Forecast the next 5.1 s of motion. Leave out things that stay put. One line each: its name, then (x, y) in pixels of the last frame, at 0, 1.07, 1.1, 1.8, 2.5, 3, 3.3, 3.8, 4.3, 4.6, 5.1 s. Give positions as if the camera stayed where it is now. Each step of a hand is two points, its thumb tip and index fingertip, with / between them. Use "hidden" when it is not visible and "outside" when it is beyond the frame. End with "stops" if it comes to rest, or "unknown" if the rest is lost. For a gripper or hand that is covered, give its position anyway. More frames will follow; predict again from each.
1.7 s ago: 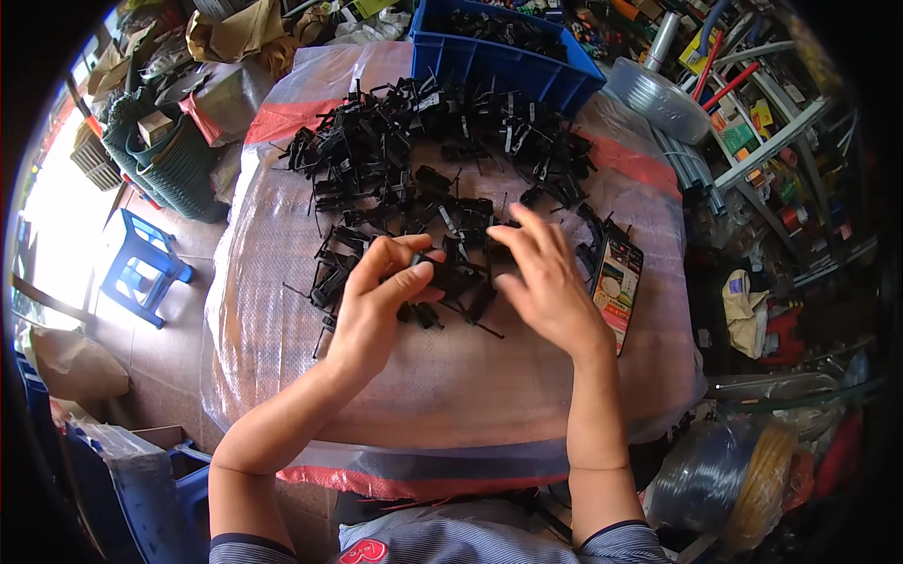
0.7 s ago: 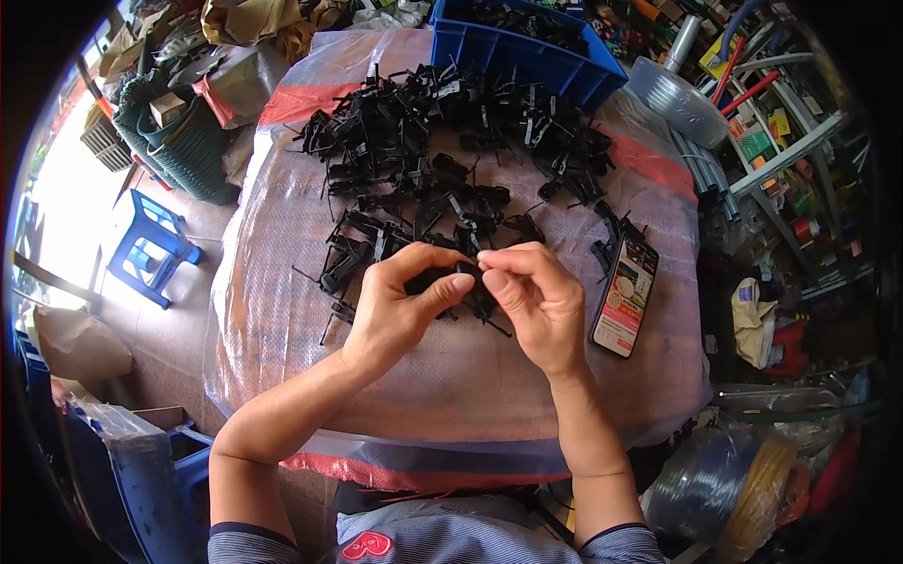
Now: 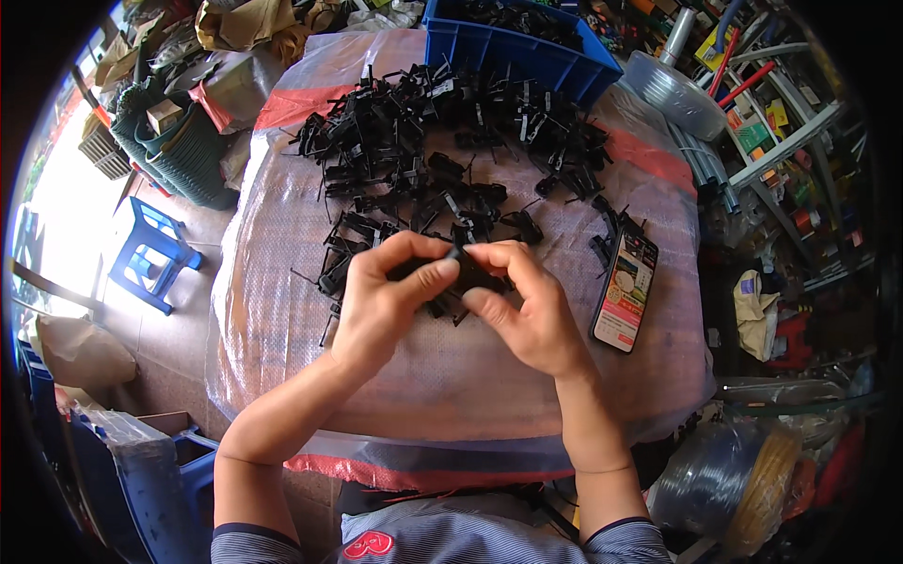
black plastic clip: (473, 274) (418, 291) (417, 293) hidden hidden hidden hidden hidden hidden hidden hidden
black plastic clip: (522, 226) (537, 219) (541, 215) (493, 273) (470, 286) (469, 280) (466, 285) (391, 214) (569, 29) hidden hidden
black plastic clip: hidden hidden hidden hidden (529, 254) (529, 254) (529, 254) (542, 250) (554, 246) (517, 264) (486, 309)
left hand: (454, 271)/(449, 260) (431, 248)/(439, 242) (435, 253)/(446, 245) (465, 283)/(467, 277) (459, 301)/(465, 275) (444, 258)/(444, 262) (463, 286)/(457, 285) (406, 167)/(401, 173) (577, 18)/(560, 13) (495, 250)/(505, 279) (477, 312)/(471, 323)
right hand: (473, 305)/(467, 265) (532, 225)/(542, 193) (535, 221)/(547, 191) (506, 294)/(507, 225) (481, 280)/(469, 272) (462, 309)/(472, 247) (472, 299)/(469, 263) (527, 275)/(512, 251) (546, 261)/(545, 234) (528, 279)/(540, 246) (650, 329)/(656, 311)

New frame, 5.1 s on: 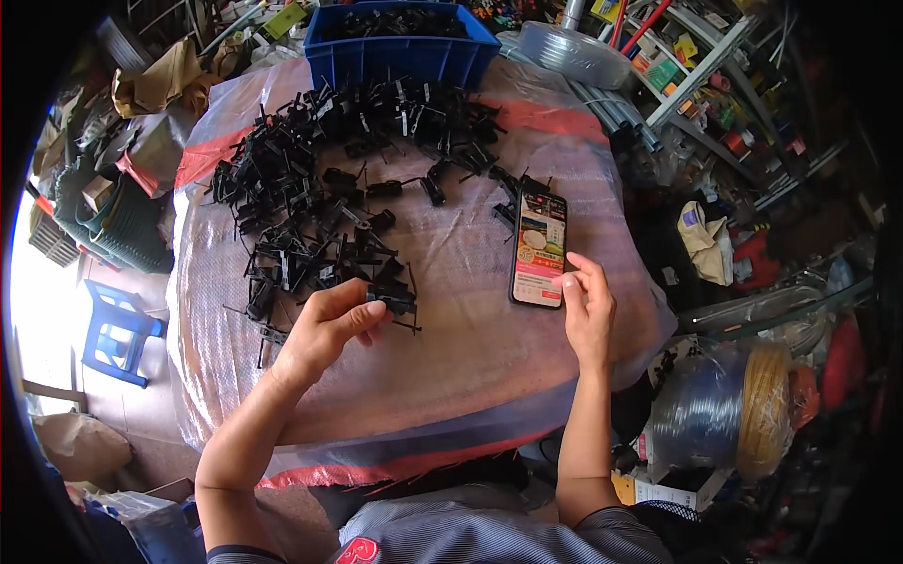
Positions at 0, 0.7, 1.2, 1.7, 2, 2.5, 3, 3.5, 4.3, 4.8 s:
black plastic clip: (389, 299) (384, 290) (385, 300) (387, 304) (389, 307) (390, 307) (389, 302) (385, 297) (393, 305) (365, 283)
left hand: (380, 303)/(383, 316) (379, 299)/(377, 305) (380, 311)/(381, 295) (381, 317)/(383, 297) (382, 320)/(384, 299) (383, 318)/(384, 300) (381, 308)/(376, 309) (379, 311)/(381, 286) (387, 316)/(390, 293) (368, 306)/(366, 280)
right hand: (572, 278)/(574, 259) (578, 265)/(570, 256) (581, 246)/(575, 232) (570, 253)/(564, 241) (577, 253)/(569, 246) (592, 270)/(568, 283) (584, 271)/(564, 288) (581, 271)/(564, 287) (575, 274)/(559, 284) (398, 269)/(394, 244)

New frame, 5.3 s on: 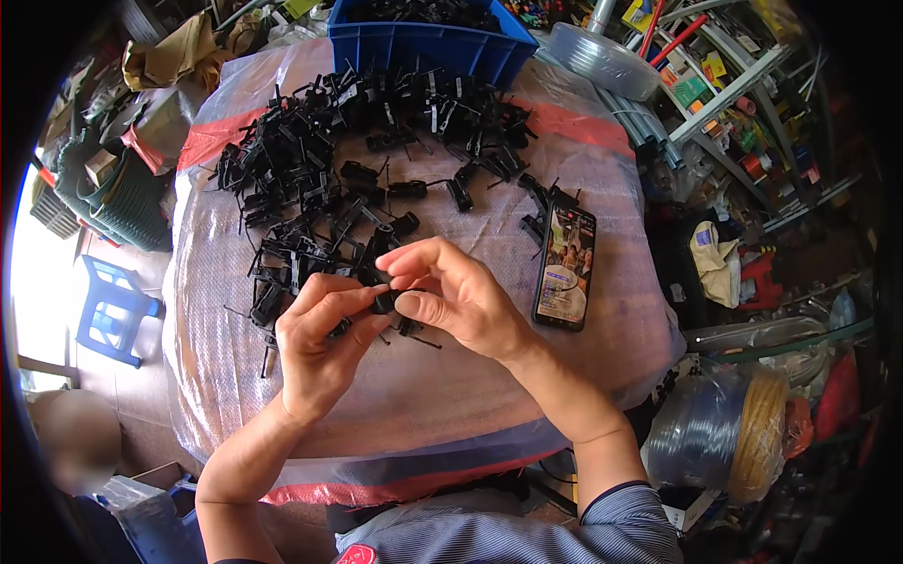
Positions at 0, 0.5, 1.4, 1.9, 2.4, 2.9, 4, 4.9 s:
black plastic clip: (387, 300) (384, 293) (325, 317) hidden hidden hidden hidden hidden
black plastic clip: hidden hidden (411, 254) (378, 289) (370, 281) (382, 284) (382, 292) (311, 298)
black plastic clip: (408, 189) (408, 189) (408, 189) (408, 189) (408, 189) (408, 189) (408, 189) (428, 214)
left hand: (383, 321)/(377, 296) (362, 288)/(365, 288) (329, 284)/(332, 263) (357, 293)/(358, 282) (362, 296)/(359, 288) (365, 289)/(361, 277) (356, 281)/(367, 284) (276, 262)/(316, 242)
right hand: (404, 298)/(403, 289) (405, 334)/(385, 273) (408, 242)/(410, 230) (398, 335)/(378, 318) (397, 287)/(399, 238) (410, 274)/(420, 228) (392, 315)/(379, 266) (417, 219)/(432, 221)

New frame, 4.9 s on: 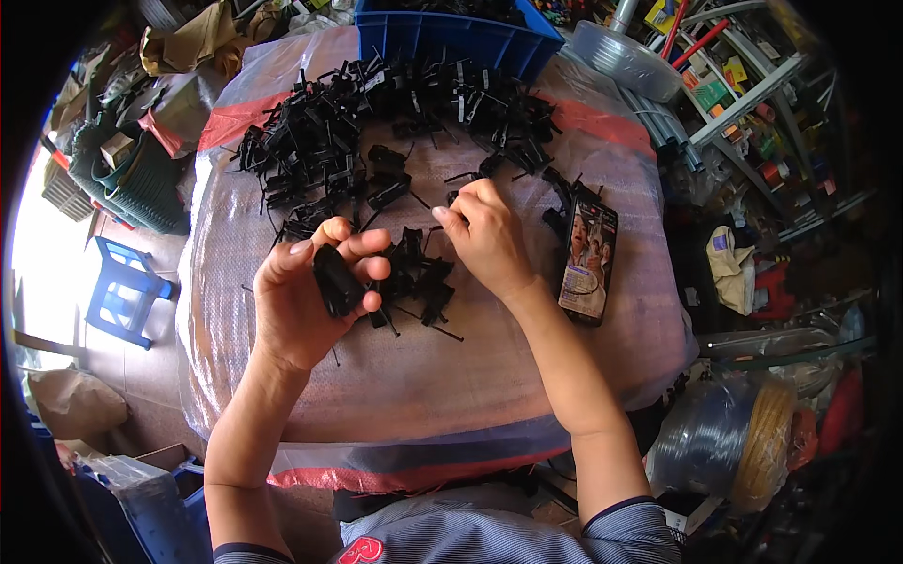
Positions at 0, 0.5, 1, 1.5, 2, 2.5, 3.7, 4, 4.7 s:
black plastic clip: (456, 202) (403, 277) (410, 273) (407, 288) (414, 284) (342, 289) hidden hidden hidden
black plastic clip: (486, 187) (486, 187) (486, 187) (486, 187) (486, 187) (487, 185) (399, 274) (400, 286) (409, 281)
left hand: (302, 241)/(344, 223) (395, 289)/(401, 269) (401, 292)/(399, 279) (408, 309)/(396, 283) (405, 291)/(402, 287) (342, 251)/(342, 248) (397, 295)/(388, 274) (403, 306)/(392, 280) (401, 287)/(399, 284)
right hand: (442, 208)/(457, 211) (418, 307)/(411, 292) (436, 267)/(435, 235) (432, 279)/(408, 283) (421, 299)/(414, 258) (470, 202)/(476, 170) (414, 284)/(410, 271) (415, 274)/(418, 283) (414, 302)/(406, 255)

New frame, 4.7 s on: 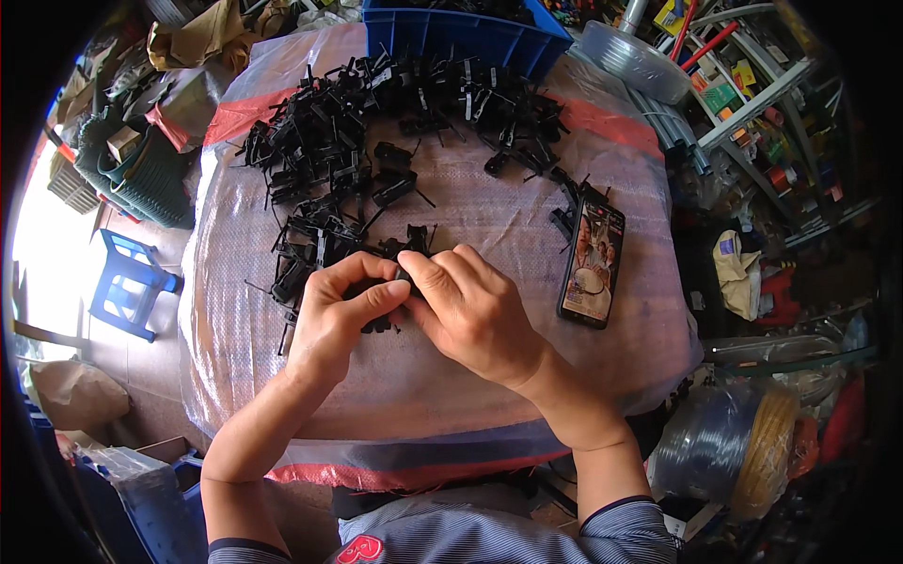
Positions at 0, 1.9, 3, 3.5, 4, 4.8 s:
black plastic clip: hidden (453, 246) (407, 255) (432, 268) (358, 238) (366, 265)
left hand: (403, 285)/(401, 282) (423, 258)/(422, 230) (384, 234)/(383, 235) (419, 273)/(410, 268) (372, 244)/(352, 233) (420, 272)/(418, 257)
right hand: (417, 300)/(408, 253) (489, 235)/(477, 223) (422, 292)/(418, 231) (431, 283)/(427, 241) (434, 266)/(432, 215) (461, 248)/(460, 223)

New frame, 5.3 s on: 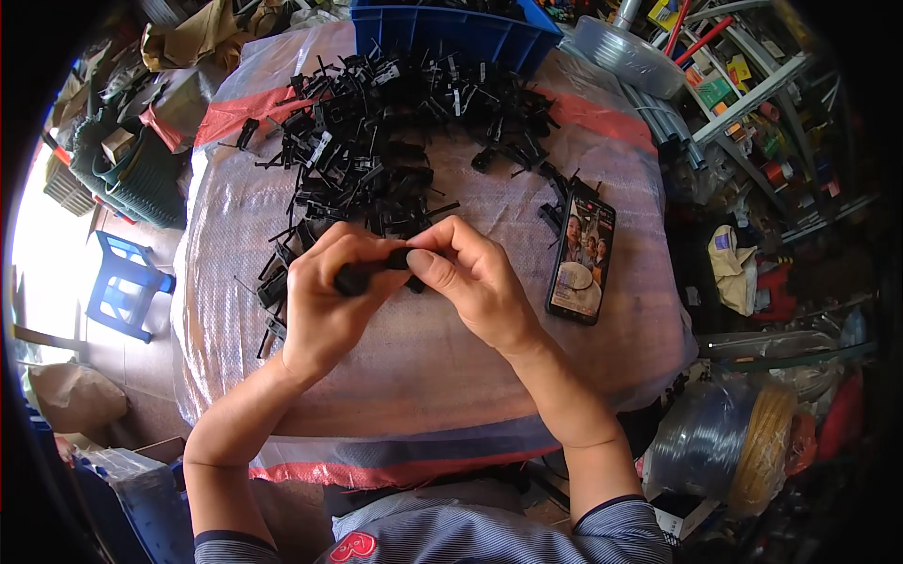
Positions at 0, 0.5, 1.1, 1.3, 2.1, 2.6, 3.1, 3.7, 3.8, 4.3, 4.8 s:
black plastic clip: (351, 279) (337, 258) (351, 271) (346, 268) (312, 236) (347, 260) (349, 266) (363, 305) (353, 277) (345, 261) (359, 267)
black plastic clip: hidden hidden hidden hidden (422, 232) (413, 244) (402, 253) (401, 274) (398, 256) (407, 268) (398, 249)
left hand: (401, 275)/(392, 248) (384, 256)/(380, 237) (403, 270)/(391, 262) (396, 270)/(382, 259) (367, 245)/(367, 218) (403, 263)/(393, 251) (401, 270)/(391, 249) (403, 286)/(394, 261) (397, 271)/(383, 250) (397, 248)/(394, 254) (407, 260)/(397, 254)
right hand: (417, 253)/(415, 254) (410, 273)/(406, 242) (414, 277)/(407, 234) (403, 282)/(398, 234) (435, 234)/(446, 219) (447, 228)/(444, 222) (421, 259)/(424, 247) (421, 265)/(408, 263) (413, 266)/(403, 251) (404, 285)/(403, 232) (411, 267)/(404, 233)

